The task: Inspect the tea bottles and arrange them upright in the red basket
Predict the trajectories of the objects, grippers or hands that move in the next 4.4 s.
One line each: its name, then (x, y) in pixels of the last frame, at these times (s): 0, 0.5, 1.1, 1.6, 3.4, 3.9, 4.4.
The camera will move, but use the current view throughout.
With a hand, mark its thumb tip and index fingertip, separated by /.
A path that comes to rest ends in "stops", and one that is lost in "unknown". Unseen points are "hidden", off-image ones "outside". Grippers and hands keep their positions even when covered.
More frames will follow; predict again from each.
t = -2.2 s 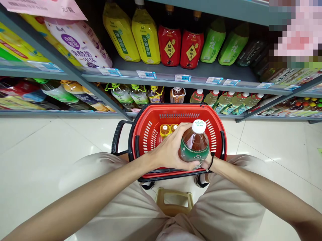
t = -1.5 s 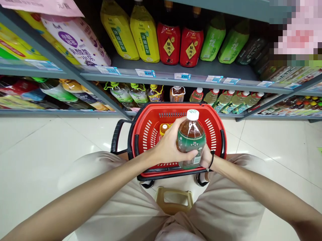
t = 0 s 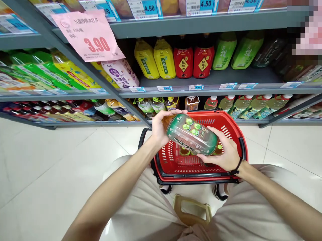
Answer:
green-label tea bottle with white cap: (191, 133) (193, 134) (198, 135) (201, 139) (196, 162) stops
left hand: (171, 112)/(179, 112) (173, 114)/(175, 115) (182, 110)/(189, 113) (186, 118)/(191, 122) (201, 162)/(195, 158) (201, 164)/(196, 161) (189, 139)/(187, 139)
right hand: (198, 154)/(206, 127) (201, 150)/(206, 128) (216, 136)/(193, 158) (217, 137)/(198, 160) (205, 152)/(210, 148) (210, 148)/(212, 147) (215, 143)/(218, 143)

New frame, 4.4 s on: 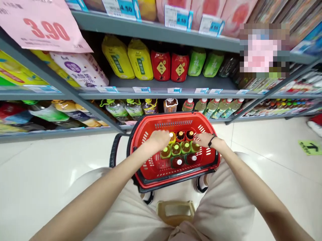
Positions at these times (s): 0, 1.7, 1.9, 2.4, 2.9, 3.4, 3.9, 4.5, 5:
green-label tea bottle with white cap: hidden hidden (231, 72) (173, 112) (236, 101) (227, 109) (225, 109) (225, 112) (225, 113)
left hand: (171, 140)/(169, 140) (177, 154)/(180, 153) (177, 144)/(183, 141) (189, 141)/(185, 111) (188, 143)/(203, 135) (184, 143)/(204, 139) (182, 142)/(205, 136) stops

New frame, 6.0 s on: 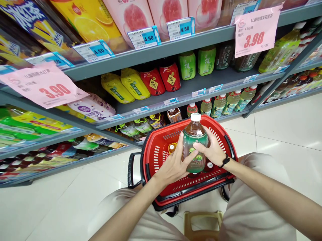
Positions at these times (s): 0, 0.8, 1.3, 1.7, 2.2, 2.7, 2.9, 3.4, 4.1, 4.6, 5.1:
green-label tea bottle with white cap: (195, 145) (201, 144) (201, 149) (191, 158) (186, 154) (179, 157) (182, 159) (182, 157) (172, 156) (166, 155) (168, 154)
left hand: (194, 164)/(197, 149) (201, 175)/(192, 141) (206, 187)/(196, 150) (191, 155)/(183, 134) (188, 153)/(174, 134) (177, 154)/(171, 131) (182, 160)/(174, 133) (181, 156)/(175, 131) (151, 133)/(160, 131) (148, 132)/(159, 131) (142, 134)/(163, 128)
right hand: (192, 144)/(193, 127) (210, 123)/(195, 125) (211, 124)/(192, 128) (189, 143)/(186, 135) (196, 132)/(186, 137) (186, 141)/(179, 148) (187, 141)/(181, 148) (187, 141)/(181, 146) (188, 143)/(184, 150) (184, 155)/(178, 152) (180, 168)/(183, 143)

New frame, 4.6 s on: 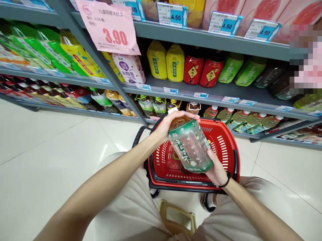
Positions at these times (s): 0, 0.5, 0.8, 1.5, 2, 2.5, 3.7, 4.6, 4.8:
green-label tea bottle with white cap: (189, 142) (190, 142) (190, 142) (194, 142) (198, 142) (198, 146) (174, 166) stops
left hand: (185, 113)/(193, 117) (180, 113)/(196, 117) (180, 112)/(196, 117) (188, 113)/(192, 117) (192, 117)/(195, 125) (190, 134)/(196, 128) (172, 162)/(167, 168) (176, 171)/(174, 167) (180, 169)/(179, 165)
right hand: (206, 150)/(195, 144) (194, 159)/(203, 139) (195, 158)/(202, 138) (215, 142)/(189, 145) (217, 143)/(196, 151) (216, 141)/(197, 157) (202, 159)/(202, 159) stops

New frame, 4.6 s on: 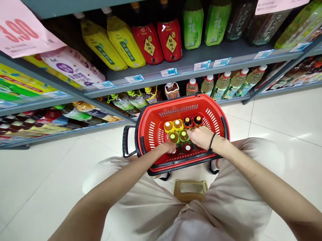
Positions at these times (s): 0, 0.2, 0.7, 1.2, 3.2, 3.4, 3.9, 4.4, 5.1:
green-label tea bottle with white cap: (267, 29) (267, 29) (267, 29) (267, 29) (259, 28) (241, 45) (193, 120) (195, 119) (191, 125)
left hand: (175, 154)/(173, 151) (177, 151)/(176, 148) (164, 124)/(161, 126) (146, 127)/(150, 128) (169, 138)/(170, 138) (170, 132)/(171, 130) (184, 137)/(179, 101) (183, 134)/(186, 110) (181, 136)/(191, 121)
right hand: (191, 137)/(189, 136) (191, 137)/(190, 134) (196, 138)/(195, 138) (187, 145)/(188, 144) outside/(247, 23) (253, 15)/(235, 42) (188, 104)/(181, 106) (197, 98)/(188, 103) (200, 101)/(188, 103)

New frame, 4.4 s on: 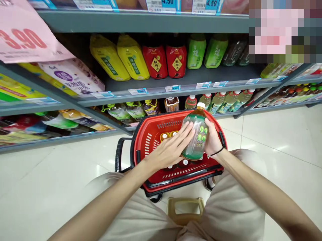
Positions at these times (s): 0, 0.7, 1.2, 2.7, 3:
green-label tea bottle with white cap: (195, 134) (199, 138) (197, 136) (194, 138) (190, 138)
left hand: (187, 152)/(195, 130) (186, 154)/(199, 141) (191, 158)/(198, 136) (193, 168)/(193, 126) (188, 167)/(188, 123)
right hand: (203, 117)/(193, 121) (206, 121)/(194, 121) (207, 123)/(191, 121) (199, 122)/(184, 127) (196, 126)/(186, 128)

